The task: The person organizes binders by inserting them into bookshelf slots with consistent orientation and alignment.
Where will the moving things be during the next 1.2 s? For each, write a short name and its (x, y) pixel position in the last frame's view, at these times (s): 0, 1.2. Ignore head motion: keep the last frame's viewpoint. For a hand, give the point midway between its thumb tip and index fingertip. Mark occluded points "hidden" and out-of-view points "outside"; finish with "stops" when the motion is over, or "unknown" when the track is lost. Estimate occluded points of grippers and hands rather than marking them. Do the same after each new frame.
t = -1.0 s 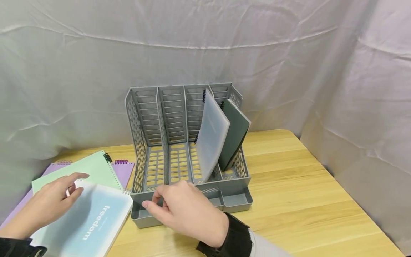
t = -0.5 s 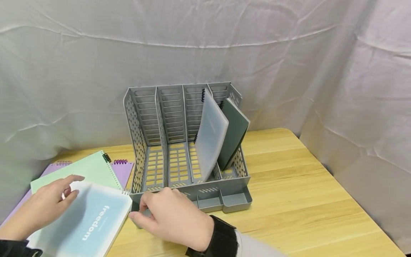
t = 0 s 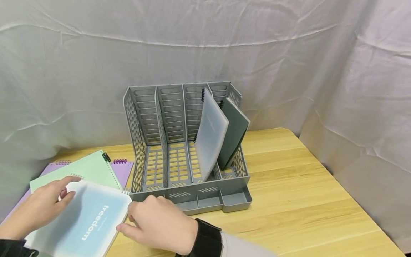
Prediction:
right hand: (129, 227) (118, 254)

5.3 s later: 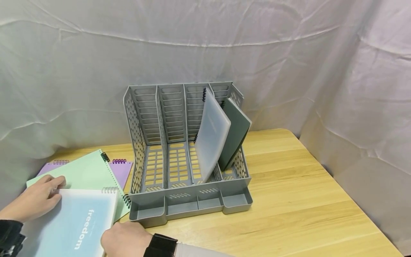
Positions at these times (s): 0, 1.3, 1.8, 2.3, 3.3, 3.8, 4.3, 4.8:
light blue translucent "freedom" binder with white rings: (67, 227) (63, 222) (64, 222) (64, 220) (66, 216) (71, 211) (83, 206) (102, 199)
left hand: (61, 192) (54, 190) (53, 190) (52, 189) (55, 188) (59, 189) (60, 186) (63, 187)

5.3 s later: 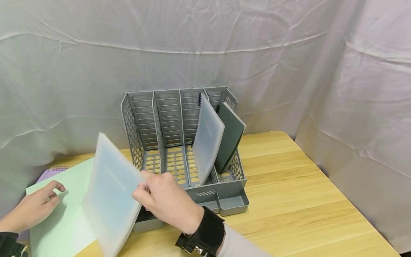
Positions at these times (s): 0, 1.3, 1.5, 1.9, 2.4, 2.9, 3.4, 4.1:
light blue translucent "freedom" binder with white rings: (113, 194) (136, 178) (138, 176) (146, 172) (153, 168) (162, 162) (172, 156) (182, 152)
left hand: (64, 192) (82, 179) (87, 178) (98, 178) (112, 177) (119, 179) (126, 178) (132, 177)
right hand: (147, 191) (178, 175) (181, 174) (189, 171) (198, 168) (207, 165) (214, 160) (222, 157)

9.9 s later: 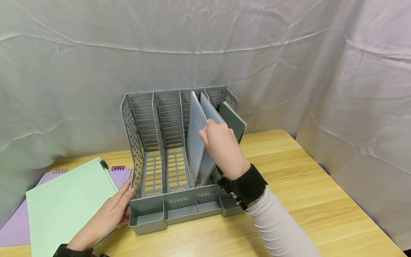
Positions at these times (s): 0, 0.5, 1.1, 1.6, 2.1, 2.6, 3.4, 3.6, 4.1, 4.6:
left hand: (135, 181) (135, 181) (135, 181) (136, 181) (135, 181) (136, 180) (135, 181) (133, 180) (130, 180) (121, 182)
right hand: (208, 135) (210, 136) (212, 123) (216, 121) (217, 123) (212, 130) (202, 140) (199, 142) (189, 151) (174, 160)

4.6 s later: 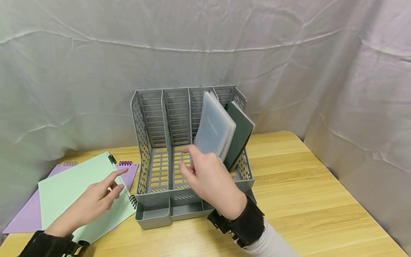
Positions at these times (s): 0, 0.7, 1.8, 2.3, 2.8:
left hand: (129, 177) (118, 178) (112, 174) (106, 173) (99, 173)
right hand: (182, 157) (158, 178) (125, 218) (119, 230) (115, 238)

